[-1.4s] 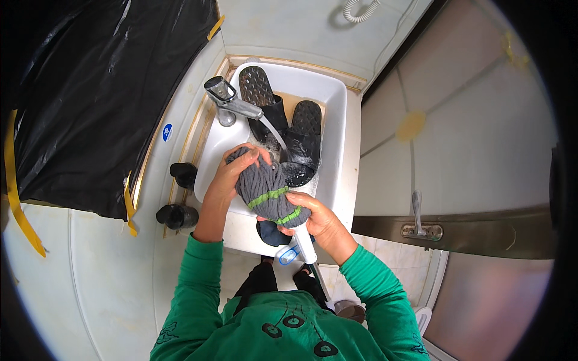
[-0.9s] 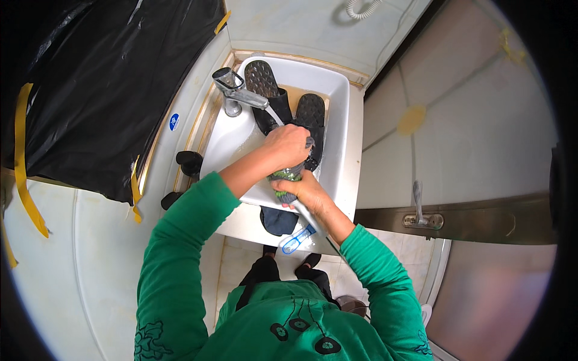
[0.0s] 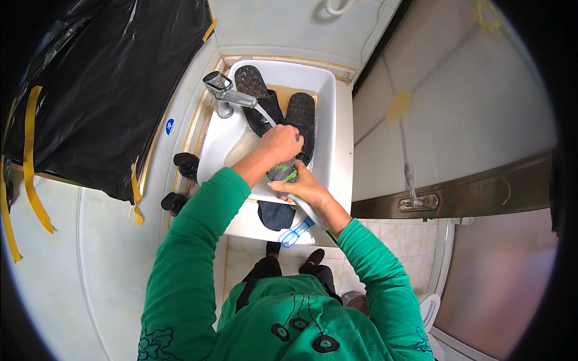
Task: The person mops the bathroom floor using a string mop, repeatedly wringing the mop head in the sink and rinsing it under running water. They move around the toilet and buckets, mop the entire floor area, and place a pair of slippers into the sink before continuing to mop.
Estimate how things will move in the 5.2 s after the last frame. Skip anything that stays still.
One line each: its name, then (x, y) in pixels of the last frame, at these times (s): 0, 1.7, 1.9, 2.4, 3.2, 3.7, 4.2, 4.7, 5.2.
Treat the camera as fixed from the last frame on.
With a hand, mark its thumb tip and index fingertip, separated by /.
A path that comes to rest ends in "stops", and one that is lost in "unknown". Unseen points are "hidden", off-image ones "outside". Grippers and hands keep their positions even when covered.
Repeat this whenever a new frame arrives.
gray and green string mop: (284, 171) (332, 171) (339, 176) (349, 176) (338, 178) (327, 176) (331, 180) (332, 183) (355, 213)
left hand: (302, 140)/(294, 140) (290, 141)/(297, 146) (274, 155)/(272, 150) (271, 158)/(272, 140) (271, 154)/(273, 137) (269, 140)/(274, 134) (267, 134)/(272, 133) (255, 129)/(259, 110) (249, 130)/(253, 102)
right hand: (269, 184)/(282, 169) (344, 196)/(351, 167) (353, 199)/(361, 165) (360, 200)/(371, 164) (343, 202)/(353, 166) (333, 200)/(343, 165) (336, 206)/(347, 170) (338, 210)/(350, 171) (353, 242)/(371, 204)

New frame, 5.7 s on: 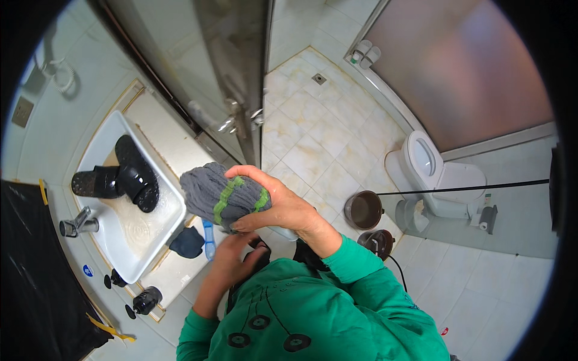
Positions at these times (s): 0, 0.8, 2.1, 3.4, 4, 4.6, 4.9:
gray and green string mop: (230, 197) (319, 111) (352, 129) (348, 161) (361, 162) (373, 165) (367, 166)
left hand: (258, 252)/(251, 238) (341, 149)/(339, 146) (324, 215)/(324, 213) (326, 214)/(329, 209) (356, 224)/(367, 186) (356, 199)/(354, 190) (364, 234)/(373, 207)
right hand: (239, 228)/(229, 181) (348, 188)/(352, 168) (347, 220)/(351, 210) (370, 264)/(365, 258) (370, 187)/(360, 189) (366, 246)/(364, 241) (357, 242)/(375, 221)

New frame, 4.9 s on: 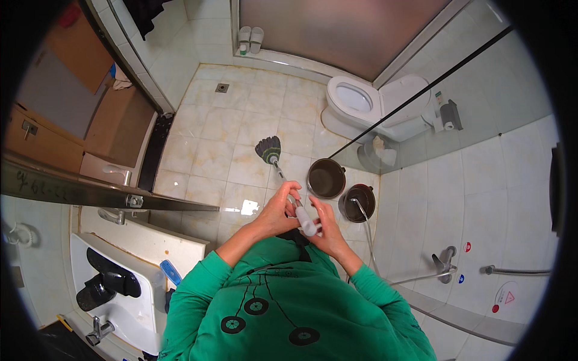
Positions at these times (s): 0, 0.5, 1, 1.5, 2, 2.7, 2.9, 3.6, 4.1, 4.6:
gray and green string mop: (272, 157) (265, 158) (245, 166) (282, 155) (291, 149) (201, 151) (221, 134) (300, 102) (252, 74) (214, 54)
left hand: (305, 221)/(299, 191) (266, 212)/(262, 200) (232, 252)/(228, 245) (237, 229)/(232, 219) (252, 216)/(251, 210) (243, 219)/(236, 214) (253, 202)/(246, 197) (280, 150)/(277, 141) (222, 107)/(221, 103) (209, 93)/(205, 86)
right hand: (307, 229)/(312, 201) (274, 209)/(264, 191) (226, 226)/(224, 222) (253, 210)/(252, 206) (261, 196)/(260, 195) (217, 207)/(214, 206) (229, 191)/(227, 189) (282, 148)/(279, 145) (243, 119)/(238, 118) (220, 100)/(215, 99)

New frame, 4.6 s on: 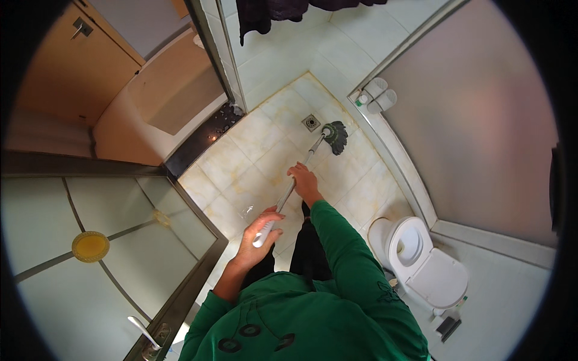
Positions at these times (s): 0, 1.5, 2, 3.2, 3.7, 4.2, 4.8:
gray and green string mop: (329, 133) (303, 155) (261, 168) (174, 223) (194, 180) (216, 158) (258, 151)
left hand: (280, 233)/(281, 220) (295, 292)/(304, 291) (304, 286)/(308, 292) (328, 293)/(323, 300) (323, 213)/(316, 223) (344, 211)/(335, 219) (317, 268)/(317, 272)
right hand: (295, 179)/(290, 176) (303, 227)/(302, 227) (273, 219)/(271, 219) (232, 250)/(227, 250) (252, 196)/(246, 195) (273, 178)/(268, 177) (280, 193)/(281, 190)

